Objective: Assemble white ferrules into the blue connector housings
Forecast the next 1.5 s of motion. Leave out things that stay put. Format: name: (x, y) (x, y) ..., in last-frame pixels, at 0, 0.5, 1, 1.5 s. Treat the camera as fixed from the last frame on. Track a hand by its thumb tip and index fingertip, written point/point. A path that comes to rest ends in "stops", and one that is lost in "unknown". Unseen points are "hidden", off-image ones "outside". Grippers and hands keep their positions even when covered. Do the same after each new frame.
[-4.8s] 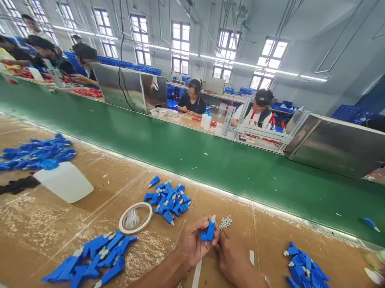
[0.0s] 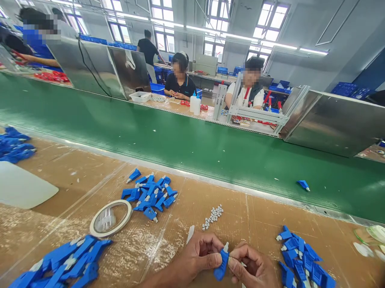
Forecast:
left hand: (221, 260)/(222, 257) (221, 264)/(219, 264) (221, 260)/(218, 265) (221, 265)/(226, 270)
right hand: (229, 259)/(229, 269) (231, 269)/(221, 258) (229, 262)/(221, 257) (240, 271)/(227, 253)

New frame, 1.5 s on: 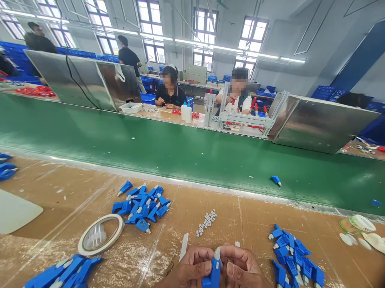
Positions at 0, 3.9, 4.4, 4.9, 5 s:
blue connector housing with white tip: (276, 181) hidden (224, 203) (208, 257) (207, 258)
left hand: (213, 266)/(218, 271) (246, 182)/(244, 174) (228, 197)/(226, 201) (214, 248)/(212, 249) (214, 249)/(211, 251)

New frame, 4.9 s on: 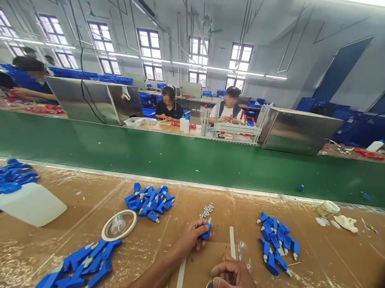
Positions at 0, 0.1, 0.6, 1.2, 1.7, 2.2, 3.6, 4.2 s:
blue connector housing with white tip: (207, 230) (207, 232) (208, 234) (209, 237) (211, 239) (211, 240) (194, 218) (192, 212)
thin wooden stick: hidden hidden (216, 283) (224, 256) (221, 234) (220, 234) hidden hidden
left hand: (212, 225)/(210, 230) (212, 226)/(209, 231) (211, 229)/(211, 231) (211, 232)/(211, 238) (212, 232)/(214, 243) (212, 234)/(215, 244) (195, 213)/(197, 212) (192, 208)/(192, 207)
right hand: (213, 282)/(207, 278) (212, 281)/(207, 280) (215, 273)/(215, 284) (229, 246)/(225, 255) (226, 231)/(223, 235) (224, 231)/(222, 236) (217, 257)/(215, 252) (212, 207)/(209, 214)

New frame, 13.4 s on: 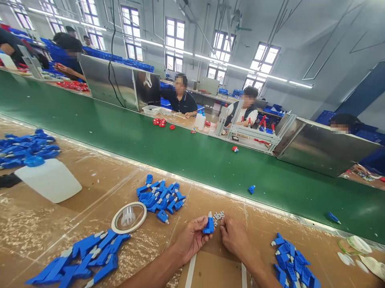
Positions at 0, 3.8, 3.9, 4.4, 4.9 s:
blue connector housing with white tip: (251, 190) (229, 182) (231, 187) (234, 259) (228, 268)
left hand: (212, 220)/(209, 225) (226, 185)/(223, 184) (227, 188)/(223, 190) (227, 245)/(219, 252) (221, 251)/(218, 254)

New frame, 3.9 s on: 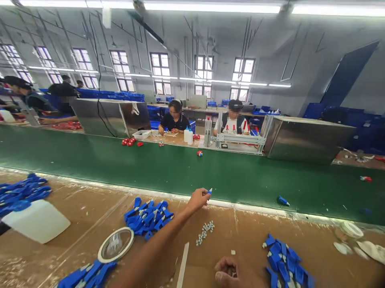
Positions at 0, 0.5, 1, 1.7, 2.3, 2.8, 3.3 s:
blue connector housing with white tip: (209, 194) (203, 261) (201, 272) (200, 268) stops
thin wooden stick: hidden hidden outside (214, 264) (215, 267) hidden hidden
left hand: (212, 196)/(210, 198) (210, 252)/(205, 263) (207, 261)/(205, 265) (207, 262)/(206, 267) (208, 266)/(204, 273) (204, 263)/(206, 268) (205, 263)/(205, 269)
right hand: outside/(214, 287) outside outside (219, 265)/(216, 269) (218, 266)/(215, 271) unknown

